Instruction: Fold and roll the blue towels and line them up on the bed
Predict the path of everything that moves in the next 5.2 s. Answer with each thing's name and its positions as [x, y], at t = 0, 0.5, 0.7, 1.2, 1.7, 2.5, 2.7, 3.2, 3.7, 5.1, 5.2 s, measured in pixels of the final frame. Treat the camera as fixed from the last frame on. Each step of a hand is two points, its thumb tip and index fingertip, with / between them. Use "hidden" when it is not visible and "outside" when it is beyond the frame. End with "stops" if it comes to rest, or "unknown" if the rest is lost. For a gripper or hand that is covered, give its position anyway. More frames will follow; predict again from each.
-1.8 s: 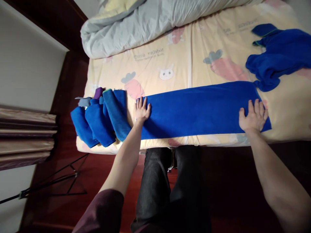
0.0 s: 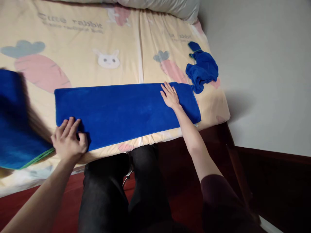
blue towel: [134, 113] [132, 112] [132, 112] [132, 111] [132, 112] [135, 111] [138, 109] [142, 109] stops
left hand: [85, 132]/[80, 119] [87, 132]/[81, 118] [84, 131]/[85, 123] [85, 131]/[84, 120] [88, 135]/[81, 118] [86, 132]/[79, 119] [84, 130]/[80, 117] [111, 179]/[104, 166] [118, 176]/[101, 165] [135, 101]/[136, 100] [136, 92]/[137, 92]
right hand: [161, 91]/[160, 84] [179, 86]/[179, 80] [187, 84]/[187, 80] [191, 83]/[191, 83] [192, 86]/[188, 83] [179, 90]/[179, 83] [180, 104]/[179, 96] [198, 153]/[202, 141] [149, 159]/[148, 152] [150, 134]/[149, 134] [150, 135]/[150, 135]

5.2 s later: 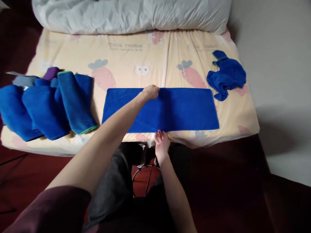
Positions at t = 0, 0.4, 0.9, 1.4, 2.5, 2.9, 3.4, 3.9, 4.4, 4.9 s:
blue towel: [162, 109] [162, 109] [161, 109] [162, 106] hidden hidden [111, 108] [108, 94] [128, 113] [129, 120]
left hand: [157, 95]/[158, 95] [163, 90]/[163, 88] [167, 83]/[163, 84] [160, 67]/[162, 65] unknown
right hand: [163, 132]/[163, 132] [164, 131]/[162, 130] [164, 131]/[162, 131] [170, 136]/[169, 141] unknown

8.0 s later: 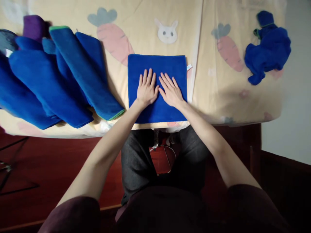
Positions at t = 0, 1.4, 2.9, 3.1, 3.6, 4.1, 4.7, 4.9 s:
blue towel: [157, 88] [160, 96] [160, 106] [160, 106] [160, 104] [159, 99] [159, 102] [159, 102]
left hand: [160, 85]/[155, 73] [138, 132]/[136, 119] [132, 131]/[134, 129] [132, 132]/[135, 128] [132, 131]/[137, 120] [131, 126]/[135, 119] [132, 122]/[131, 118] [132, 122]/[131, 118]
right hand: [161, 84]/[161, 72] [190, 129]/[187, 122] [188, 128]/[185, 126] [188, 129]/[183, 128] [188, 127]/[180, 120] [187, 120]/[184, 115] [185, 116]/[185, 115] [185, 116]/[185, 115]

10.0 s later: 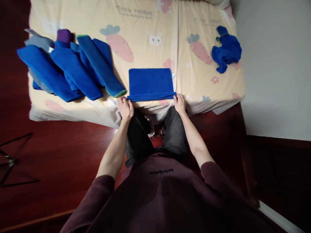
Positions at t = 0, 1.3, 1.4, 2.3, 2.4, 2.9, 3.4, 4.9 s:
left hand: [130, 101]/[130, 100] [130, 100]/[129, 102] [131, 100]/[129, 102] [136, 102]/[135, 97] [138, 103]/[135, 96] [135, 104]/[133, 95] [133, 104]/[133, 93] [128, 98]/[129, 97]

